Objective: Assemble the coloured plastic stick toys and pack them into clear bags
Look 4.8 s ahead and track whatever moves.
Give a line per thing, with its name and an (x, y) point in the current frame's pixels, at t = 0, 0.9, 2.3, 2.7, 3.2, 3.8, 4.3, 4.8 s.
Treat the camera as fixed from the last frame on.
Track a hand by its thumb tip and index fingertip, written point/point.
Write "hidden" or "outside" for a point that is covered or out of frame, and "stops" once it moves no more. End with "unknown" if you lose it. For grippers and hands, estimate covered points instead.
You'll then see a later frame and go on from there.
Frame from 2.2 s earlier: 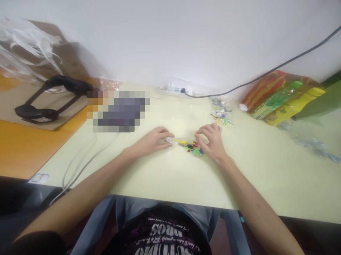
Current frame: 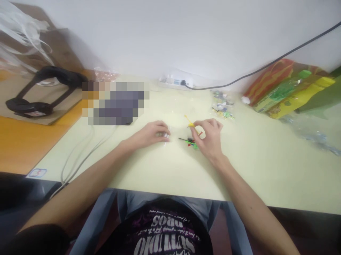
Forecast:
yellow plastic stick: (191, 124) (182, 126) (176, 135) (176, 136) (175, 135) (195, 121) (176, 133) (174, 137)
yellow round plastic piece: (192, 125) (183, 129) (175, 134) (174, 135) (174, 134) (169, 141) (172, 131) (174, 136)
left hand: (170, 140)/(170, 137) (173, 138)/(177, 126) (174, 136)/(175, 134) (174, 136)/(173, 135) (173, 137)/(172, 135) (170, 139)/(168, 140) (172, 134)/(172, 130) (173, 140)/(175, 135)
right hand: (193, 128)/(193, 128) (184, 132)/(184, 131) (181, 138)/(182, 144) (181, 139)/(182, 146) (181, 138)/(184, 146) (199, 131)/(199, 137) (181, 139)/(184, 145) (177, 141)/(178, 146)

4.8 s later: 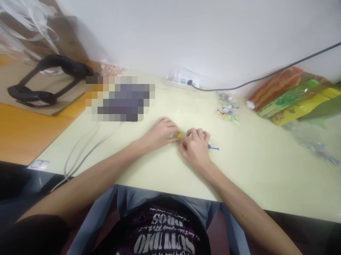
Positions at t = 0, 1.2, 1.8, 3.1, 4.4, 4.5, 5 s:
black plastic stick: hidden hidden hidden (195, 141) (212, 124) (215, 122) (201, 132)
black round plastic piece: hidden hidden hidden (196, 141) (211, 126) (213, 124) (205, 125)
left hand: (179, 139)/(181, 135) (170, 129)/(172, 127) (168, 133)/(167, 128) (179, 137)/(183, 129) (171, 121)/(175, 116) (176, 121)/(181, 114) (200, 135)/(203, 130)
right hand: (183, 141)/(184, 146) (183, 143)/(186, 144) (190, 141)/(189, 144) (192, 143)/(192, 141) (214, 122)/(212, 124) (218, 118)/(215, 121) (203, 124)/(202, 129)

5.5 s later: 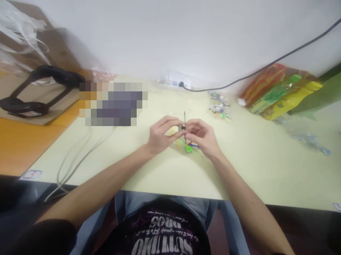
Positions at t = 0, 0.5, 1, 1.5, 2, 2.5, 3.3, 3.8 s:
black plastic stick: (185, 127) (185, 126) (219, 114) (192, 124) (182, 127) (180, 136) (180, 139) (180, 139)
black round plastic piece: (183, 127) (184, 128) (178, 125) (179, 124) (178, 132) (174, 132) (175, 135) (175, 135)
left hand: (186, 132)/(184, 126) (188, 132)/(185, 129) (184, 128)/(181, 126) (184, 130)/(182, 125) (180, 135)/(181, 133) (177, 137)/(179, 133) (181, 141)/(183, 133) (174, 134)/(176, 121)
right hand: (184, 136)/(186, 127) (190, 132)/(190, 138) (216, 120)/(215, 130) (192, 129)/(194, 136) (183, 137)/(184, 142) (182, 143)/(185, 149) (189, 141)/(190, 136) (188, 158)/(189, 153)

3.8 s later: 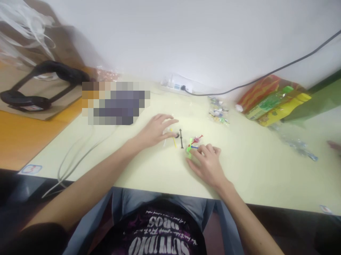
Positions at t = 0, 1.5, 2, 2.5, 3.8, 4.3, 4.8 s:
green plastic stick: (190, 149) (193, 120) (189, 125) (181, 123) (189, 129) (187, 131) (186, 131)
green round plastic piece: (189, 149) (193, 121) (188, 126) (181, 123) (188, 129) (185, 131) (185, 131)
left hand: (176, 135)/(179, 123) (176, 135)/(177, 114) (188, 126)/(190, 126) (185, 125)/(186, 122) (188, 133)/(187, 129) (185, 132)/(184, 132) (184, 132)/(183, 132)
right hand: (189, 159)/(189, 153) (195, 130)/(195, 123) (190, 133)/(190, 129) (190, 152)/(191, 149) (190, 133)/(191, 137) (189, 134)/(192, 140) (189, 135)/(192, 141)

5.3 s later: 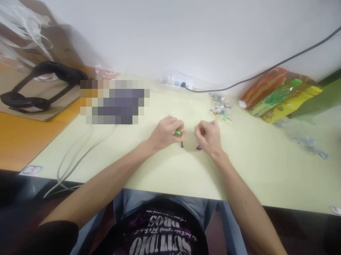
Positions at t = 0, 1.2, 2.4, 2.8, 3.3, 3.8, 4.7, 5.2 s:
green round plastic piece: (178, 133) hidden (186, 140) stops
red plastic stick: hidden hidden (201, 142) (197, 132) (191, 127) (189, 125) (185, 124) (209, 124)
red round plastic piece: hidden hidden (203, 140) (200, 129) (191, 128) (189, 125) (185, 127) (193, 127)
left hand: (183, 130)/(179, 134) (189, 133)/(188, 135) (183, 126)/(188, 125) (181, 126)/(195, 123) (185, 128)/(194, 123) (186, 129)/(188, 124) (188, 130)/(186, 129) (194, 132)/(196, 127)
right hand: (197, 129)/(200, 135) (192, 141)/(196, 148) (202, 142)/(201, 140) (200, 130)/(199, 130) (193, 124)/(193, 123) (195, 120)/(192, 127) (189, 132)/(188, 136) (212, 131)/(213, 136)

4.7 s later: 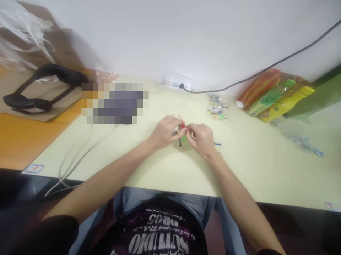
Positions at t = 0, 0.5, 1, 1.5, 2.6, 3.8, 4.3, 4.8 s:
white round plastic piece: hidden hidden (160, 130) (160, 130) (160, 130) (160, 127) (155, 123) (153, 118)
red plastic stick: (183, 123) (207, 123) (195, 137) (191, 141) stops
red round plastic piece: (183, 126) (190, 126) (191, 136) hidden hidden hidden (190, 137) (190, 137)
blue plastic stick: (217, 144) (217, 144) (211, 141) (208, 139) (216, 122) (205, 138) stops
blue round plastic piece: (210, 144) (210, 144) (212, 144) (213, 144) (191, 133) (202, 140) stops
left hand: (185, 129)/(184, 129) (192, 131)/(193, 126) (193, 141)/(190, 135) (194, 135)/(197, 130) (192, 134)/(191, 134) (159, 133)/(161, 129) (155, 126)/(157, 123) (154, 121)/(155, 116)
right hand: (186, 131)/(186, 135) (209, 130)/(210, 135) (198, 137)/(201, 143) (211, 147)/(208, 143) (218, 126)/(215, 129) (163, 134)/(161, 132) (161, 141)/(161, 144) (157, 146)/(160, 150)

